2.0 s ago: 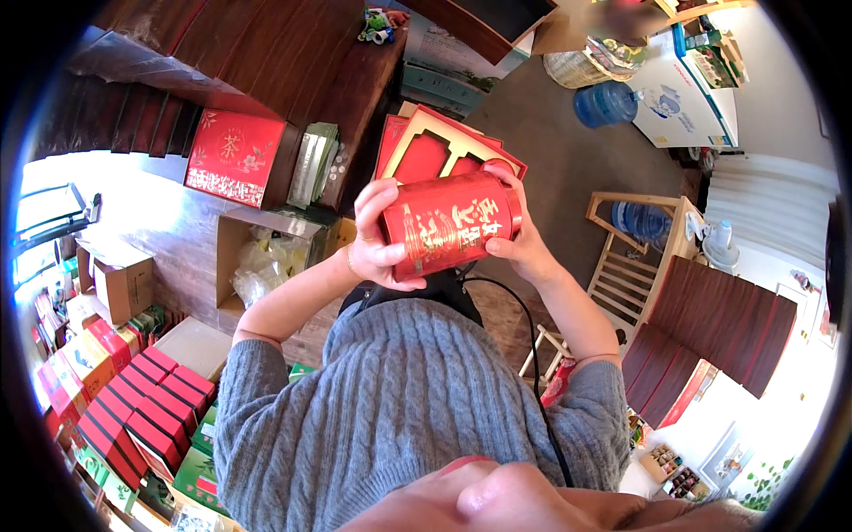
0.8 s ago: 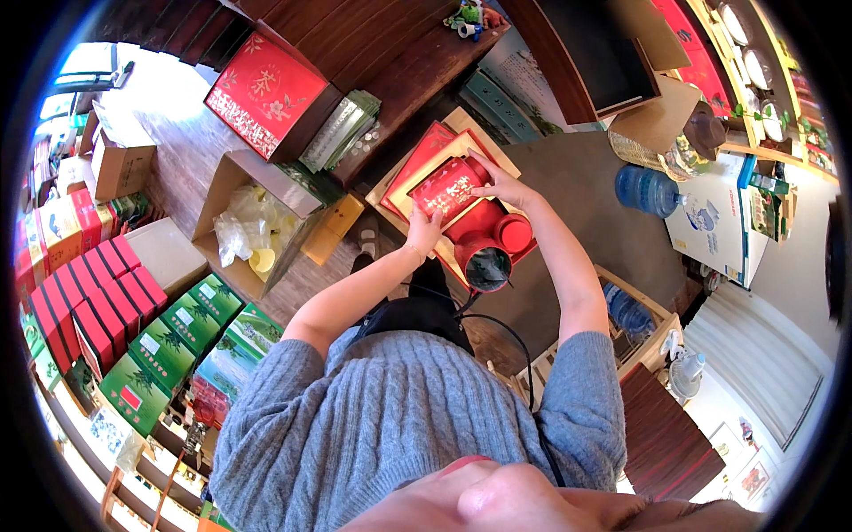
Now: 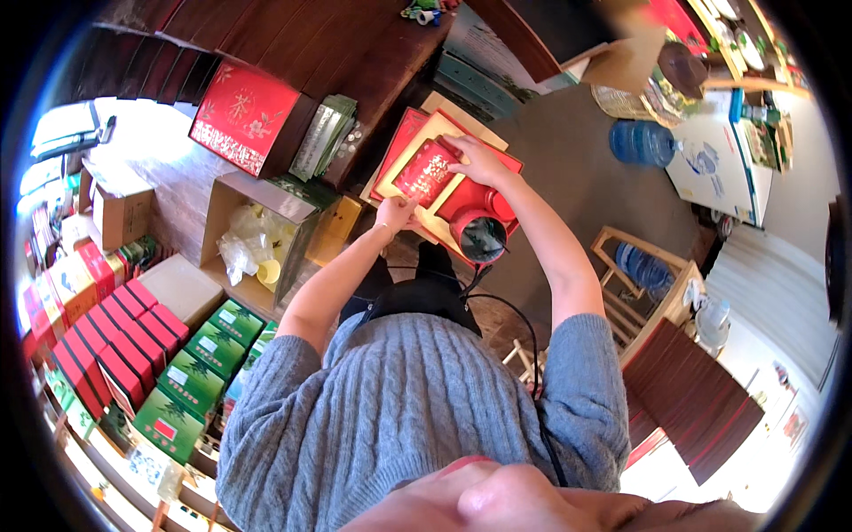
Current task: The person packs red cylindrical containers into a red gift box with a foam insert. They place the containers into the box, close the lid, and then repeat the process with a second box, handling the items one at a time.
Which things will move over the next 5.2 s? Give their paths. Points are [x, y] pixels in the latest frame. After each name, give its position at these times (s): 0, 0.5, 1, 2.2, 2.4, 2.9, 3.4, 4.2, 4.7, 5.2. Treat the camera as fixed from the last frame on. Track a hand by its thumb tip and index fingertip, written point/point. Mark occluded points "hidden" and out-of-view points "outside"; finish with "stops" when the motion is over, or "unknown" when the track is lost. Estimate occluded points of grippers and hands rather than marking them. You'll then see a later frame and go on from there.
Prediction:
red tea canister with gold lettering: [478, 235] [481, 237] [480, 235] [479, 238] [476, 240] [471, 240] [477, 226] [465, 268] [472, 244] [470, 204]
round red canister cap: [502, 203] [502, 203] [502, 203] [526, 229] [490, 236] [481, 238] [500, 229] [520, 284] [515, 238] [492, 181]
left hand: [414, 205]/[407, 209] [478, 229]/[486, 216] [480, 226]/[478, 214] [460, 260]/[483, 226] [462, 260]/[483, 225] [459, 259]/[474, 206] [446, 218]/[440, 183] [420, 272]/[428, 191] [456, 253]/[443, 220] [464, 223]/[465, 220]
right hand: [450, 167]/[445, 138] [492, 248]/[501, 236] [486, 240]/[493, 244] [511, 244]/[537, 215] [482, 257]/[499, 222] [470, 261]/[485, 224] [479, 250]/[509, 205] [494, 287]/[529, 235] [496, 249]/[521, 214] [484, 200]/[492, 174]

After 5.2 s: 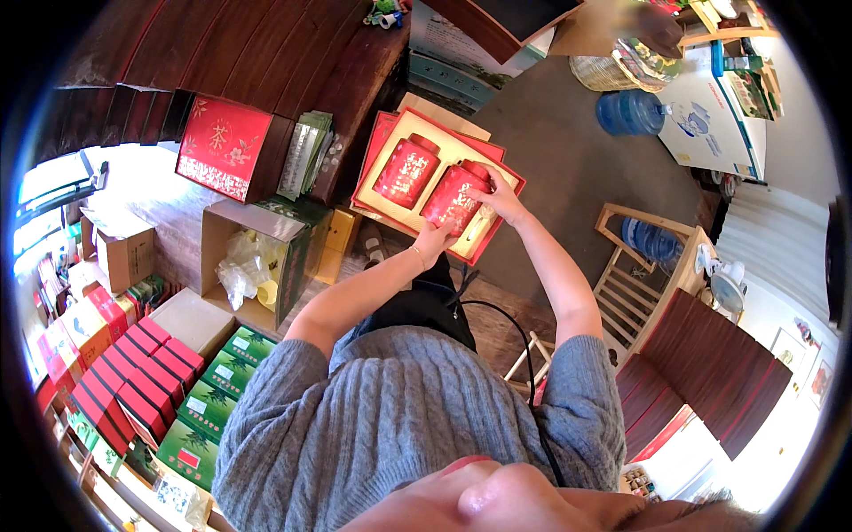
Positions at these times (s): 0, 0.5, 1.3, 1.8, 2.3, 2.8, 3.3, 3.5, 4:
red gift box lid with wood-grain sides: [503, 24] [503, 24] outside outside [198, 454] [425, 230] [435, 197] [431, 191] [434, 185]
left hand: [452, 219]/[454, 216] [444, 217]/[445, 222] [402, 218]/[411, 237] [298, 152]/[278, 119] [252, 152]/[309, 96] [427, 106]/[447, 122] [397, 129]/[415, 146] [391, 131]/[410, 146] [391, 133]/[404, 141]
right hand: [468, 192]/[474, 165] [461, 193]/[475, 169] [489, 39]/[505, 13] outside [734, 136]/[667, 105] [583, 216]/[562, 197] [542, 200]/[520, 189] [537, 196]/[515, 187] [534, 195]/[514, 186]

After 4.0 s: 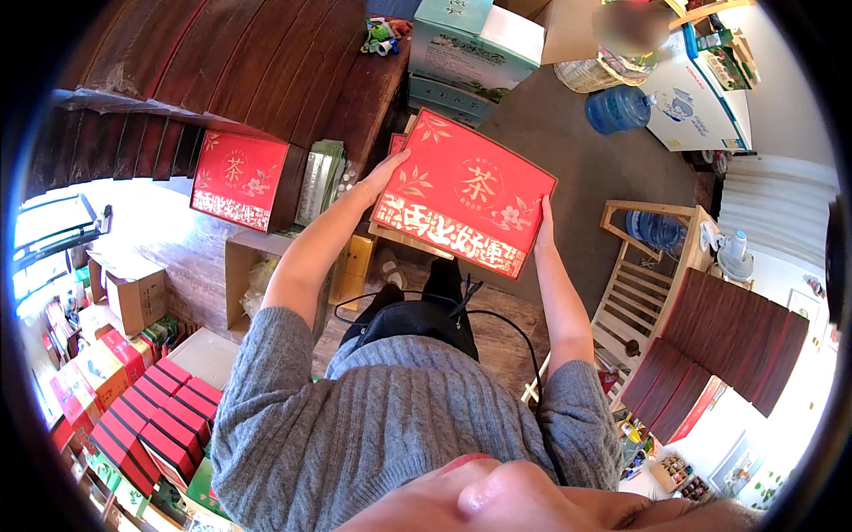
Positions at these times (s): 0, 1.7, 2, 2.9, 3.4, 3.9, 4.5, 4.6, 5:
red gift box lid with wood-grain sides: [466, 192] [478, 187] [527, 211] [654, 480] [706, 449] [713, 431] stops
red gift box base with yellow foam insert: hidden [458, 232] [485, 246] [611, 449] [681, 428] [684, 414] [686, 410] [688, 405] hidden
left hand: [408, 153]/[420, 159] [392, 186]/[398, 189] [428, 195]/[434, 188] [646, 432]/[656, 415] [710, 400]/[713, 391] [706, 382]/[712, 369] [705, 375]/[710, 362] [705, 373]/[710, 361] [648, 337]/[650, 331]
right hand: [546, 196]/[526, 191] [526, 255]/[517, 244] [560, 296]/[551, 276] [599, 502]/[605, 488] [673, 482]/[673, 466] [680, 463]/[676, 451] [687, 464]/[687, 467] [694, 454]/[699, 459] [695, 432]/[705, 434]

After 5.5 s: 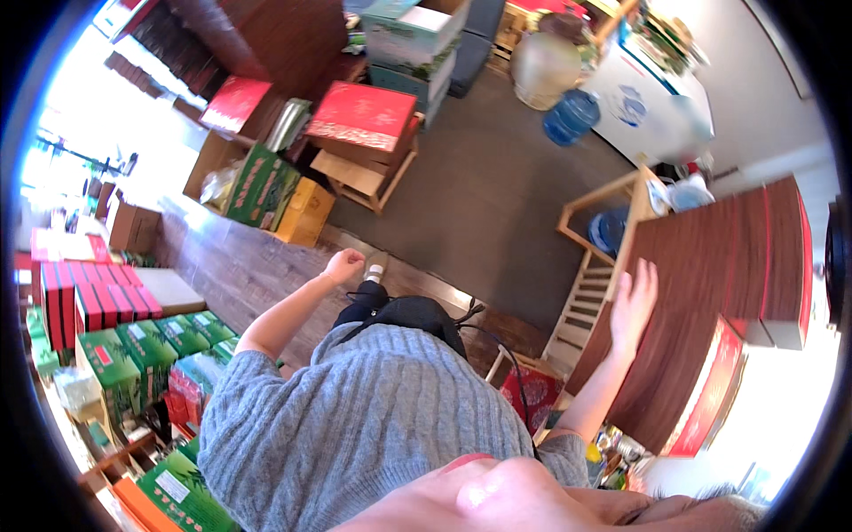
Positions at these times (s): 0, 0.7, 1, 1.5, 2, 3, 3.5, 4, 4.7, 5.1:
red gift box lid with wood-grain sides: [362, 117] [362, 117] [364, 120] [370, 131] [364, 126] [358, 115] [345, 65] outside outside outside
left hand: [361, 262]/[362, 258] [297, 162]/[297, 165] [315, 134]/[315, 145] [330, 132]/[343, 137] [332, 123]/[344, 127] [327, 112]/[342, 119] [309, 79]/[324, 84] [292, 68]/[308, 72] [330, 145]/[331, 150] [334, 148]/[327, 149]
right hand: [625, 276]/[642, 261] [403, 137]/[412, 144] [406, 128]/[410, 141] [427, 132]/[413, 144] [423, 129]/[411, 141] [425, 117]/[409, 130] [411, 65]/[407, 75] [373, 4]/outside [405, 21]/[402, 12] [394, 58]/[391, 43]

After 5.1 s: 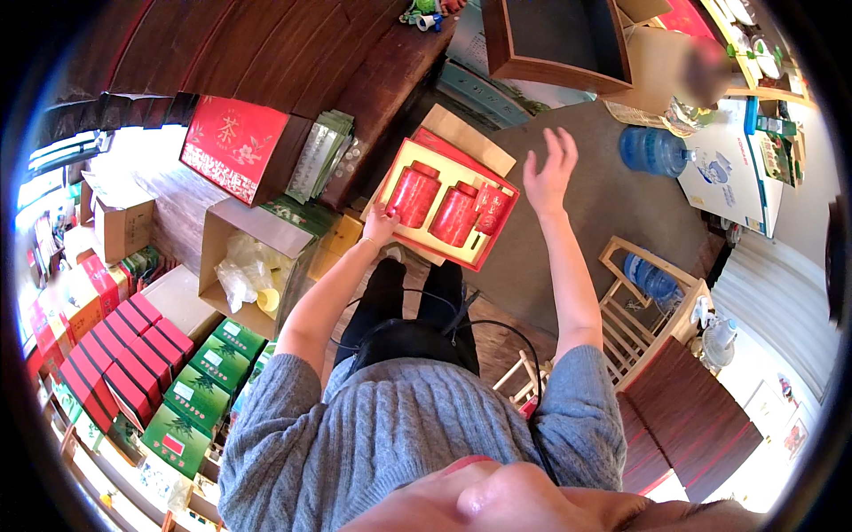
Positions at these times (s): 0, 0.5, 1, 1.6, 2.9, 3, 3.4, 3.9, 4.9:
red sticker label with gold lettering: [491, 209] [488, 212] [492, 206] [492, 206] [456, 181] [434, 215] [354, 249] [320, 273] [294, 332]
yellow sticker backing paper: hidden hidden hidden hidden hidden hidden [349, 260] [308, 296] [283, 356]
left hand: [397, 214]/[385, 204] [392, 223]/[383, 213] [389, 204]/[397, 207] [406, 227]/[394, 229] [404, 253]/[405, 220] [406, 275]/[409, 211] [365, 282]/[363, 261] [350, 334]/[352, 322] [327, 377]/[323, 367]
right hand: [532, 154]/[540, 133] [493, 198]/[484, 181] [417, 177]/[431, 160] [439, 170]/[447, 173] [483, 215]/[480, 208] [461, 238]/[454, 228] [402, 322]/[392, 302] [371, 355]/[364, 342] [350, 382]/[346, 374]

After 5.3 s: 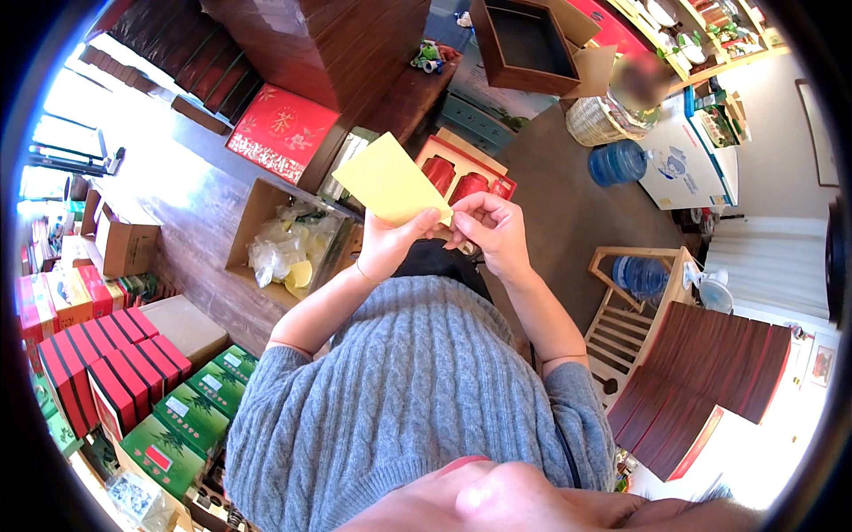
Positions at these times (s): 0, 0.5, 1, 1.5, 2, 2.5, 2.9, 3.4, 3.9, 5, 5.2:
plain red tea canister: [437, 176] [437, 176] [437, 176] [437, 176] [437, 176] [437, 176] [437, 176] [437, 176] [431, 182] [430, 152] [435, 150]
red sticker label with gold lettering: [390, 182] [456, 179] [503, 188] [544, 197] [460, 197] [427, 169] [420, 172] [476, 191] [542, 172] [482, 69] [504, 66]
yellow sticker backing paper: [390, 182] [456, 179] [504, 186] [545, 194] [399, 201] [267, 264] hidden hidden hidden hidden hidden
left hand: [434, 213]/[433, 203] [438, 195]/[421, 167] [491, 190]/[493, 189] [535, 211]/[534, 212] [362, 201]/[364, 205] [275, 255]/[269, 244] [417, 192]/[423, 199] [449, 206]/[434, 199] [439, 209]/[404, 183] [416, 186]/[397, 131] [422, 195]/[405, 123]
right hand: [457, 215]/[453, 212] [462, 207]/[461, 203] [504, 204]/[505, 202] [543, 226]/[542, 224] [495, 198]/[494, 195] [463, 169]/[464, 168] [427, 212]/[432, 208] [491, 202]/[496, 203] [542, 198]/[545, 190] [458, 175]/[462, 96] [464, 173]/[480, 84]

